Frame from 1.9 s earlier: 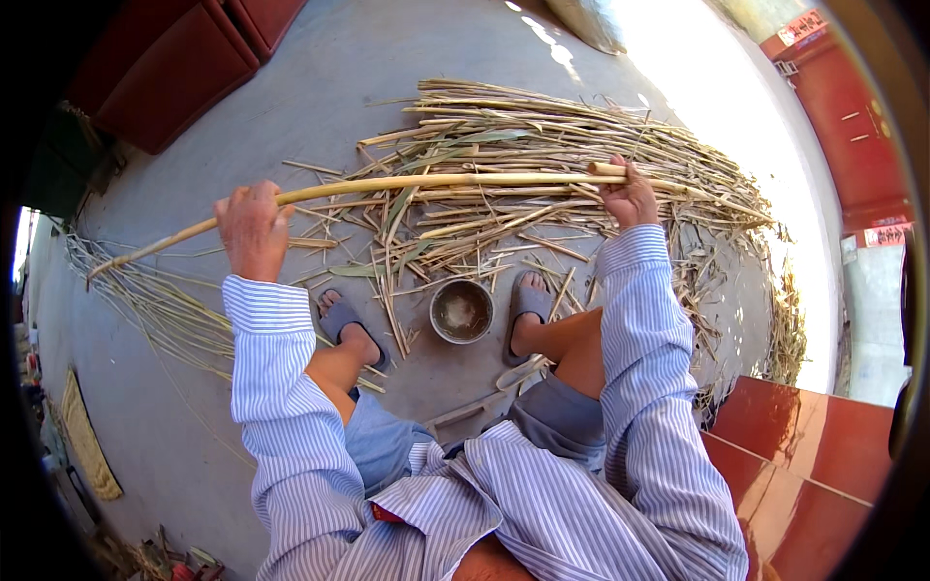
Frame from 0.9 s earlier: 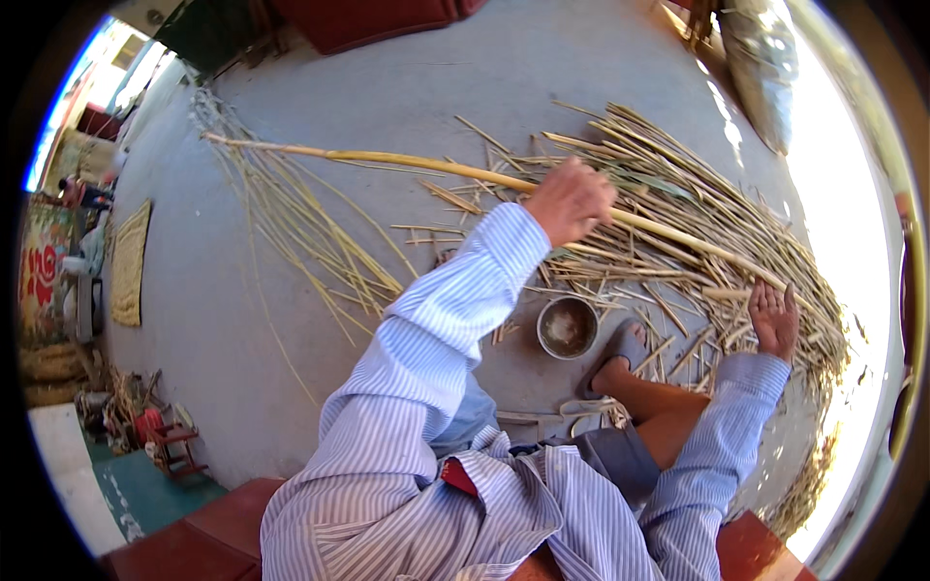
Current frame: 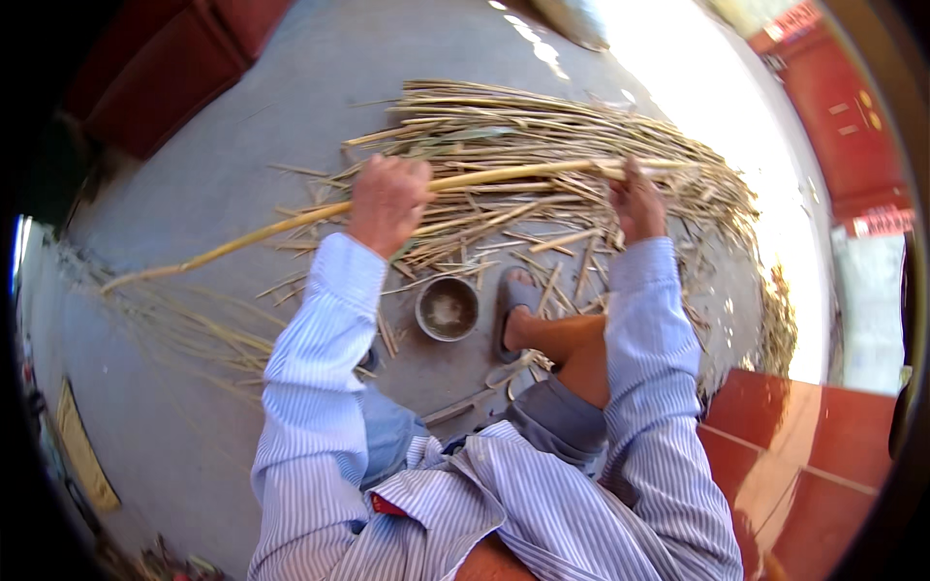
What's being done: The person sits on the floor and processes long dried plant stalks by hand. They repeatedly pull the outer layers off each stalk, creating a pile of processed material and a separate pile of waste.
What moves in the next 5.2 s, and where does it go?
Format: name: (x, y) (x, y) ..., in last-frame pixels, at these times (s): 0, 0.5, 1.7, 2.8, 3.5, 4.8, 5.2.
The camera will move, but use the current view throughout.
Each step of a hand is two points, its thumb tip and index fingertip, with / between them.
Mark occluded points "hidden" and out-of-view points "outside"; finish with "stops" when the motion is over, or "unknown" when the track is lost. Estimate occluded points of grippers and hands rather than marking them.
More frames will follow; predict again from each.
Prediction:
long dried plant stalk: (436, 184) (434, 199) (425, 194) (465, 175) (449, 170) (467, 187) (458, 174)
left hand: (436, 193)/(423, 185) (413, 217)/(406, 207) (445, 198)/(428, 191) (424, 196)/(404, 193) (404, 197)/(386, 199) (413, 205)/(396, 213) (427, 191)/(409, 198)
right hand: (631, 158)/(624, 167) (606, 177)/(598, 187) (484, 147)/(475, 161) (540, 147)/(523, 141) (555, 134)/(546, 135) (682, 153)/(670, 149) (585, 139)/(576, 141)

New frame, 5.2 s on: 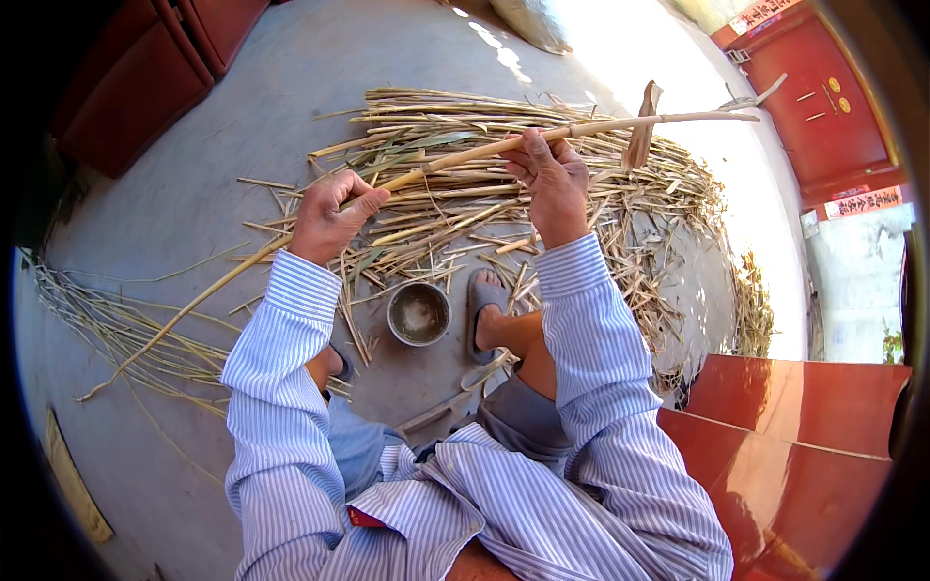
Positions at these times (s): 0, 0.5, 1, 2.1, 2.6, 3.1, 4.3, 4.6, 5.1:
long dried plant stalk: (414, 176) (411, 189) (420, 186) (423, 207) (417, 212) (413, 197) (405, 196) (412, 211) (406, 213)
left hand: (385, 194)/(369, 203) (373, 212)/(359, 206) (390, 199)/(375, 210) (414, 217)/(392, 219) (390, 227)/(365, 231) (392, 216)/(364, 209) (418, 206)/(399, 199) (421, 217)/(398, 219) (405, 224)/(378, 219)
right hand: (534, 132)/(526, 135) (600, 138)/(592, 138) (542, 141)/(530, 139) (613, 141)/(603, 149) (600, 151)/(587, 141) (620, 141)/(610, 149) (572, 140)/(564, 150) (567, 146)/(557, 139) (626, 140)/(621, 145)

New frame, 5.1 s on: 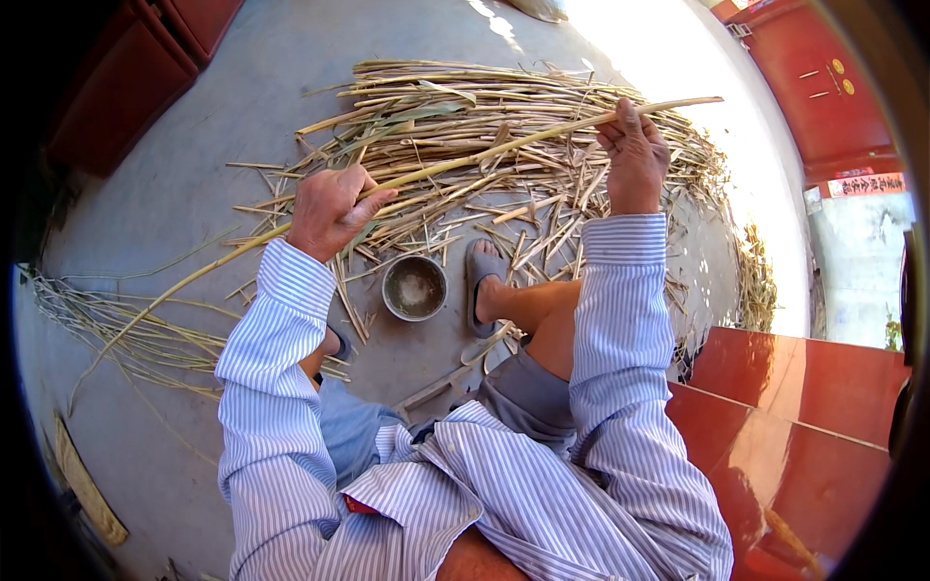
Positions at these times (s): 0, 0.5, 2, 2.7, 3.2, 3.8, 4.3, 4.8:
long dried plant stalk: (392, 184) (392, 211) (388, 230) (386, 233) (363, 219) (173, 276) (161, 278) (177, 317)
left hand: (392, 196)/(364, 192) (392, 224)/(362, 221) (398, 235)/(369, 241) (393, 243)/(366, 244) (379, 229)/(352, 231) (365, 209)/(350, 205) (323, 208)/(322, 200) (343, 232)/(340, 230)
right hand: (627, 103)/(621, 108) (662, 154)/(640, 147) (586, 120)/(576, 122) (585, 120)/(584, 117) (529, 151)/(538, 126) (514, 184)/(512, 176) (413, 230)/(418, 228) (297, 293)/(308, 290)

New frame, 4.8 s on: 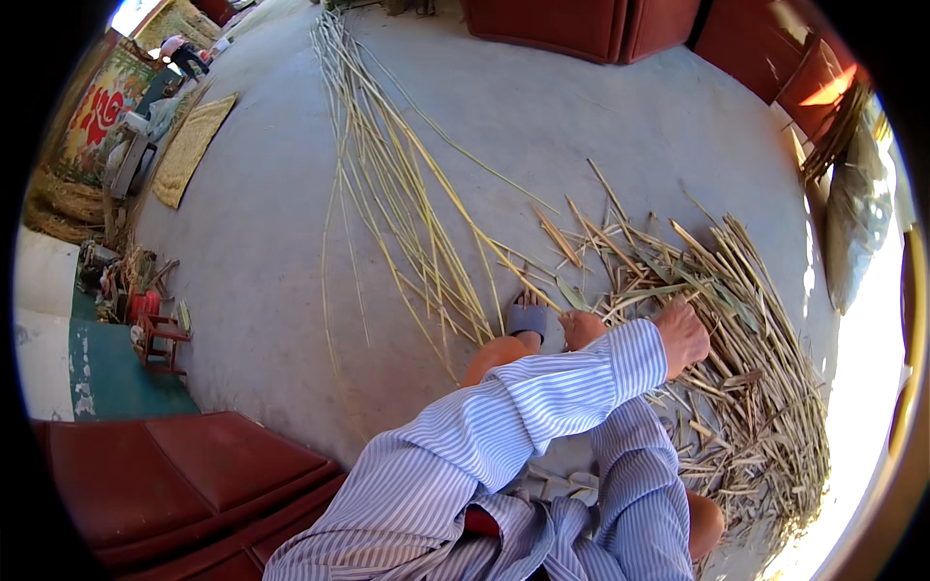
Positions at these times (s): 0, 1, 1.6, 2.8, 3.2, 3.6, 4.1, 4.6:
long dried plant stalk: hidden (704, 375) (745, 368) (745, 373) (750, 369) (733, 353) (730, 342) (725, 317)
left hand: (671, 354)/(671, 350) (669, 375)/(677, 354) (697, 345)/(681, 325) (718, 327)/(687, 315) (712, 303)/(677, 291) (730, 364)/(732, 340) (758, 347)/(753, 332) (736, 313)/(715, 291)
right hand: (562, 318)/(567, 324) (710, 373)/(704, 370) (734, 360)/(733, 345) (769, 395)/(763, 387) (784, 418)/(783, 413) (762, 381)/(750, 386) (768, 387)/(759, 387) (770, 377)/(759, 376)

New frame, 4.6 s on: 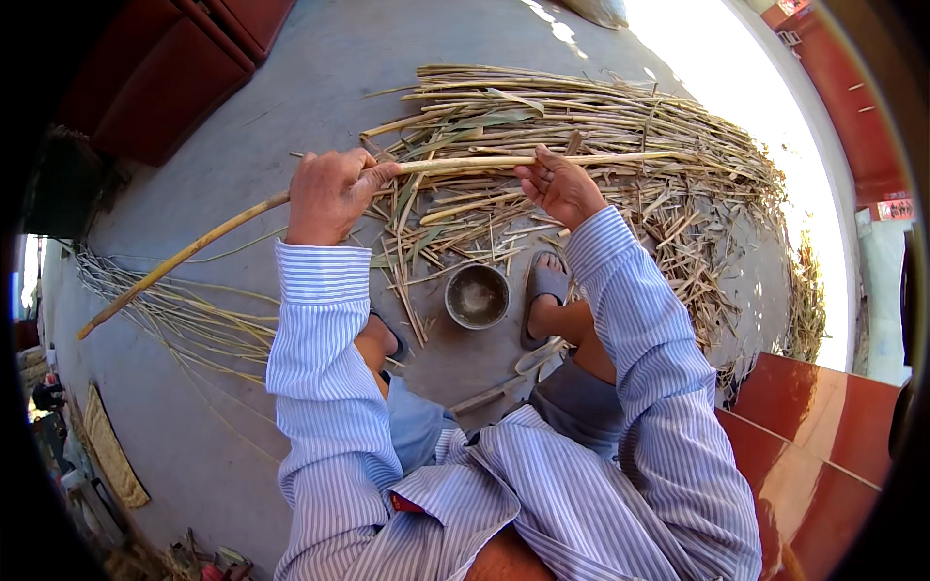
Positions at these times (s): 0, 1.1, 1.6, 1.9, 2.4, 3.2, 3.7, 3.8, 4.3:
long dried plant stalk: (414, 167) (458, 165) (433, 173) (420, 184) (450, 172) (444, 159) (438, 159) stops
left hand: (392, 163)/(364, 171) (421, 169)/(396, 171) (393, 176)/(371, 176) (370, 189)/(352, 186) (445, 176)/(421, 175) (433, 173)/(411, 159) (378, 176)/(361, 177) (378, 178)/(360, 175) (349, 186)/(333, 176)
right hand: (541, 146)/(531, 157) (565, 144)/(552, 147) (649, 167)/(633, 173) (620, 150)/(607, 146) (587, 136)/(574, 134) (523, 137)/(512, 147) (597, 138)/(581, 137) (594, 136)/(578, 134) (626, 136)/(612, 133)

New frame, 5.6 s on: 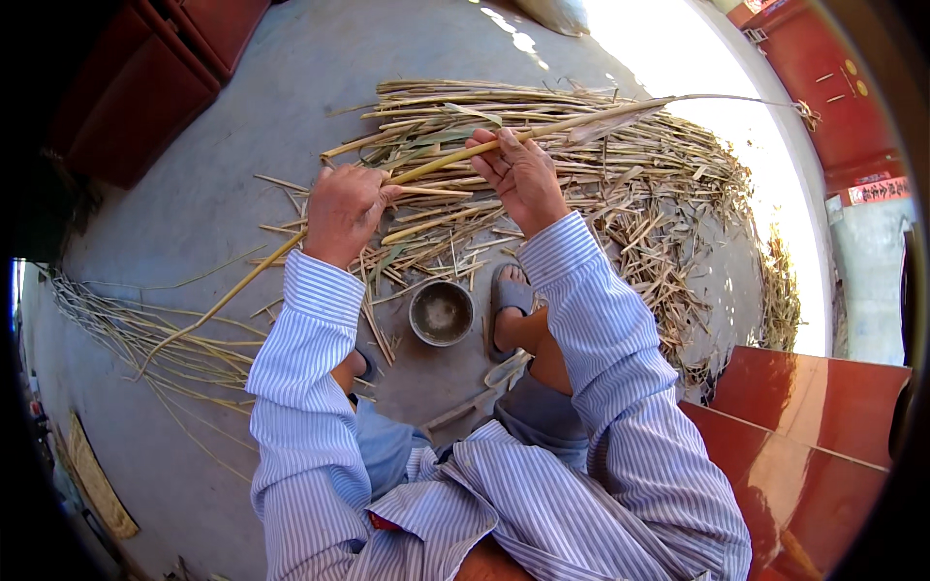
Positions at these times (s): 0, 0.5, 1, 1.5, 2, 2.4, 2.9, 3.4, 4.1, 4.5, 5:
long dried plant stalk: (436, 164) (397, 185) (409, 182) (406, 176) (329, 212) (336, 198) (417, 170) (430, 169) (440, 168) (439, 164) (446, 185)
left hand: (401, 192)/(382, 183) (352, 217)/(337, 211) (372, 212)/(362, 200) (358, 222)/(343, 212) (387, 187)/(376, 184) (373, 188)/(353, 187) (400, 190)/(386, 184) (396, 185)/(374, 183) (395, 192)/(374, 190) (389, 191)/(367, 189) (435, 203)/(420, 189)
right hand: (512, 129)/(498, 132) (557, 115)/(545, 118) (464, 138)/(455, 145) (543, 112)/(530, 120) (508, 122)/(495, 114) (558, 105)/(550, 109) (573, 118)/(565, 125) (565, 122)/(552, 124) (566, 138)/(553, 131) (564, 112)/(558, 122) (579, 125)/(575, 135)

